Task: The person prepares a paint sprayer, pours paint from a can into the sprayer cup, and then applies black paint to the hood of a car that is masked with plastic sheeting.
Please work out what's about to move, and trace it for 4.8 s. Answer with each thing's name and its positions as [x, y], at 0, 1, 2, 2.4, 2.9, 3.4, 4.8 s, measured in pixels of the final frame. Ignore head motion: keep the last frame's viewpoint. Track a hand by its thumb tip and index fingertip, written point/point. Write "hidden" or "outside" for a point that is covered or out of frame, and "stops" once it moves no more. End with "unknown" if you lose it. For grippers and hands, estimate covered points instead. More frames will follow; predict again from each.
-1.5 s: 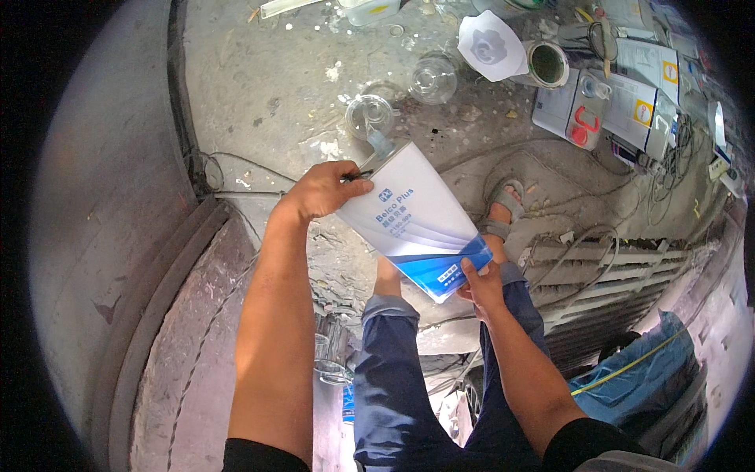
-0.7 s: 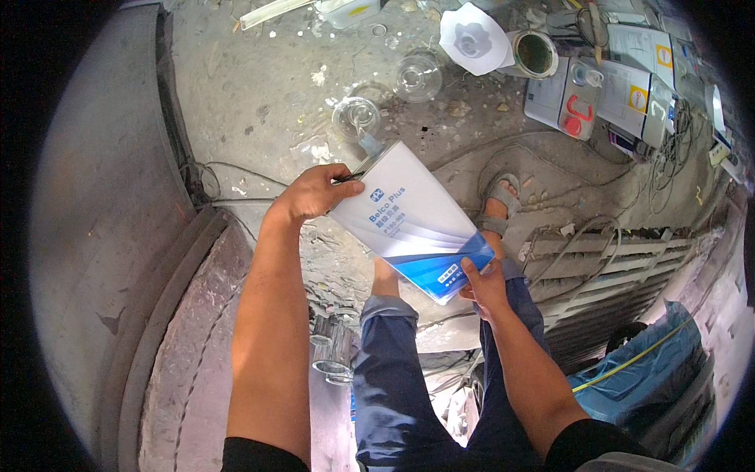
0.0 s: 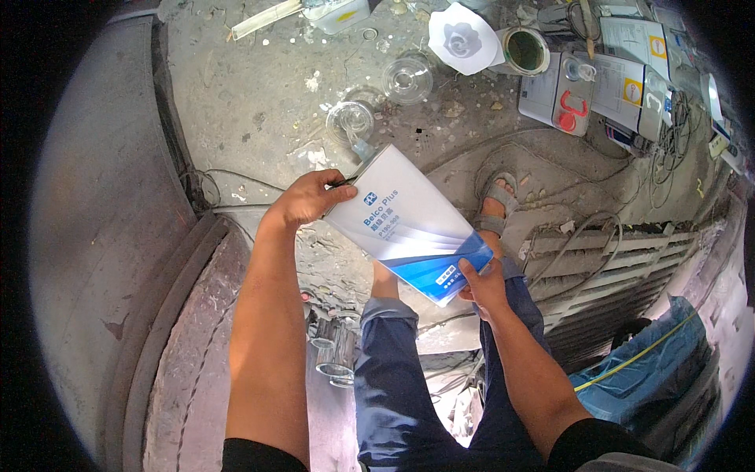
white and blue Belco Plus can: [407, 223] [404, 219] [437, 193] stops
left hand: [357, 191]/[348, 195] [352, 196]/[344, 195] [403, 161]/[388, 151] [411, 144]/[395, 142] [408, 142]/[391, 142] [404, 141]/[390, 146] [403, 146]/[388, 148]
right hand: [461, 262]/[481, 256] [457, 257]/[476, 251] [477, 242]/[485, 239] [482, 240]/[489, 241] [486, 239]/[495, 239] stops

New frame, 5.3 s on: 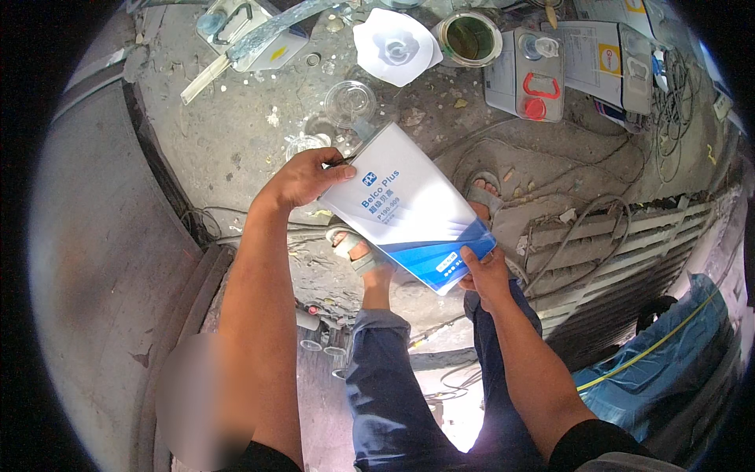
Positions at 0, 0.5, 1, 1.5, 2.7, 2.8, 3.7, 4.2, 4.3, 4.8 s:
white and blue Belco Plus can: [405, 206] [407, 203] [367, 248] [245, 315] [184, 200] [180, 204] [183, 199] stops
short metal can with red handle: [525, 76] [525, 76] [525, 76] [525, 76] [522, 79] [524, 75] [523, 121] [515, 142] [507, 148] [442, 207]
clear plastic spout cap: [546, 47] [546, 47] [546, 47] [546, 47] [546, 47] [546, 47] [554, 100] [532, 136] [516, 150] [412, 232]
left hand: [354, 172]/[345, 174] [358, 193]/[342, 184] [337, 327]/[315, 314] [242, 388]/[236, 385] [166, 266]/[148, 243] [169, 259]/[143, 244] [167, 250]/[144, 253] [166, 260]/[151, 262] [210, 245]/[196, 240] [412, 272]/[425, 254]
right hand: [463, 250]/[476, 246] [458, 246]/[465, 240] [437, 251]/[445, 236] [363, 258]/[378, 239] [509, 79]/[552, 66] [517, 80]/[555, 67] [526, 138]/[566, 109] [516, 175]/[547, 128] [509, 188]/[533, 133] [459, 240]/[425, 205]

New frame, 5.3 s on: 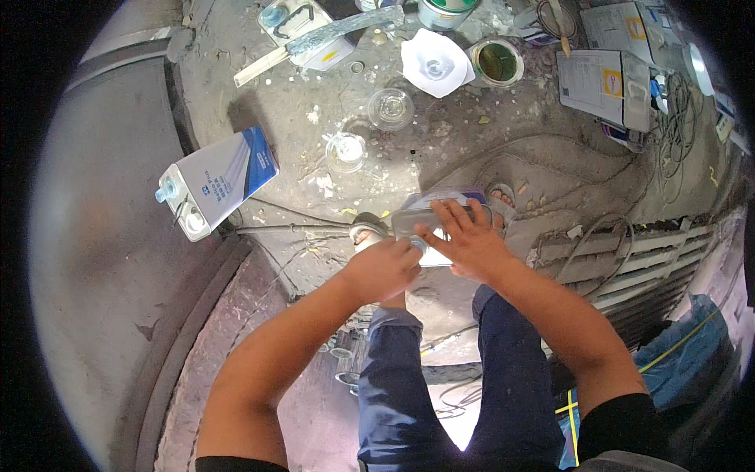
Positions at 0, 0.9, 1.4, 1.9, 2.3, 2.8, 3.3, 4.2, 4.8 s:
short metal can with red handle: [440, 228] [418, 230] [422, 234] [437, 208] [443, 201] [447, 176] stops
clear plastic spout cap: [414, 247] [374, 251] [346, 275] [194, 249] [192, 235] stops
left hand: [407, 279]/[406, 271] [395, 261]/[384, 260] [336, 268]/[351, 273] [197, 242]/[198, 252] [201, 229]/[200, 237] [221, 267]/[222, 272] [412, 345]/[391, 328] [414, 342]/[390, 324] unknown
right hand: [456, 260]/[418, 226] [423, 255]/[395, 226] [431, 261]/[405, 224] [454, 242]/[445, 187] [458, 228]/[453, 165] [450, 187]/[450, 124] [439, 170]/[446, 118] [433, 167]/[456, 137] [432, 166]/[457, 141]

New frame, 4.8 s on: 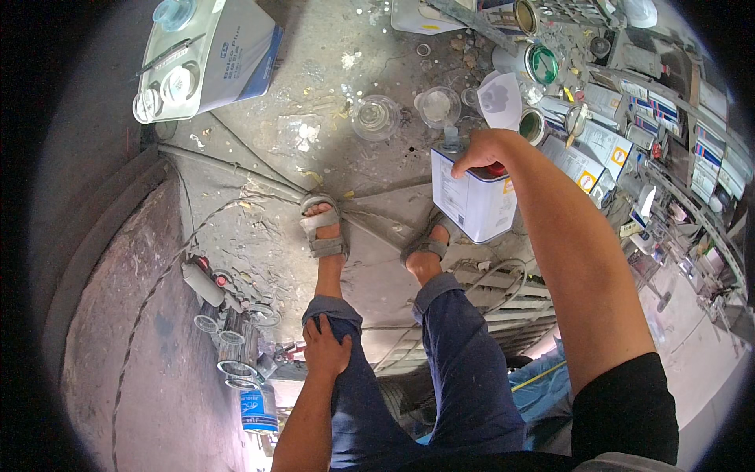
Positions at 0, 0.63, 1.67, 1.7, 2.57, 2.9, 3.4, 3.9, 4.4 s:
short metal can with red handle: [474, 192] [472, 191] [443, 189] [441, 188] [433, 194] [433, 195] [435, 195] [431, 196] [424, 183]
right hand: [458, 178]/[476, 166] [456, 181]/[478, 163] [438, 195]/[453, 147] [436, 196]/[449, 147] [414, 186]/[427, 155] [413, 187]/[428, 165] [414, 187]/[435, 164] [413, 187]/[427, 168] [421, 199]/[433, 149]

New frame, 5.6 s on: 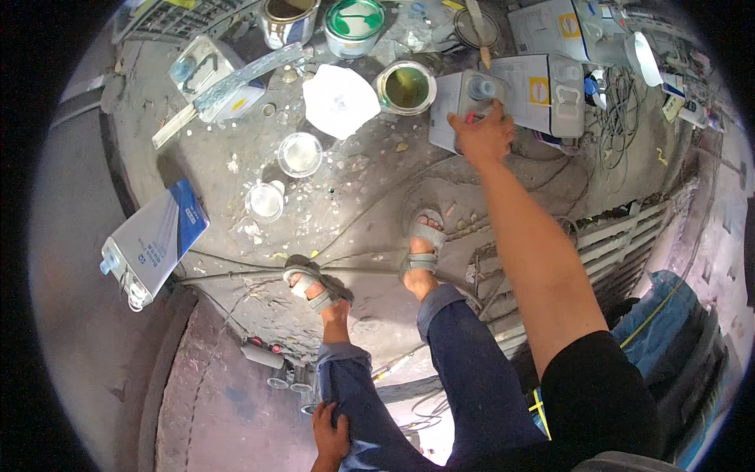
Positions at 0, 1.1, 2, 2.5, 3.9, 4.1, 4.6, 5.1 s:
tall metal can with yellow logo: [543, 93] [552, 116] [396, 237] [390, 216] [401, 215] stops
left hand: [344, 419]/[334, 404] [348, 413]/[338, 401] [372, 383]/[329, 364] stops
right hand: [450, 120]/[499, 102] [567, 136]/[606, 111] [396, 264]/[387, 194] [345, 216]/[347, 166] [333, 208]/[353, 176] [336, 205]/[355, 175] [332, 209]/[353, 181] [332, 210]/[354, 181]

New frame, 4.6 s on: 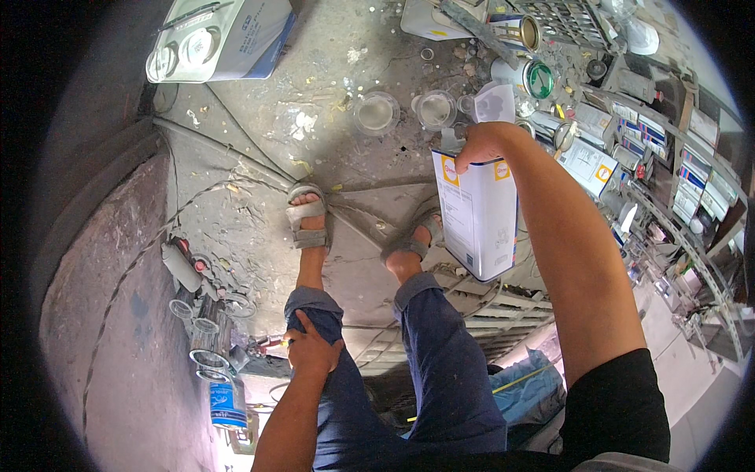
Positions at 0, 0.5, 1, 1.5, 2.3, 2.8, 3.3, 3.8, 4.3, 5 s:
tall metal can with yellow logo: [478, 210] [477, 210] [470, 205] [451, 215] [436, 214] [435, 215] [435, 215] [439, 209] [510, 271] [561, 203]
right hand: [464, 173]/[475, 165] [461, 173]/[474, 166] [467, 178]/[478, 151] [444, 193]/[454, 162] [410, 177]/[427, 160] [408, 177]/[426, 160] [407, 177]/[425, 161] [444, 224]/[464, 179] [518, 296]/[549, 274] [556, 212]/[579, 215]

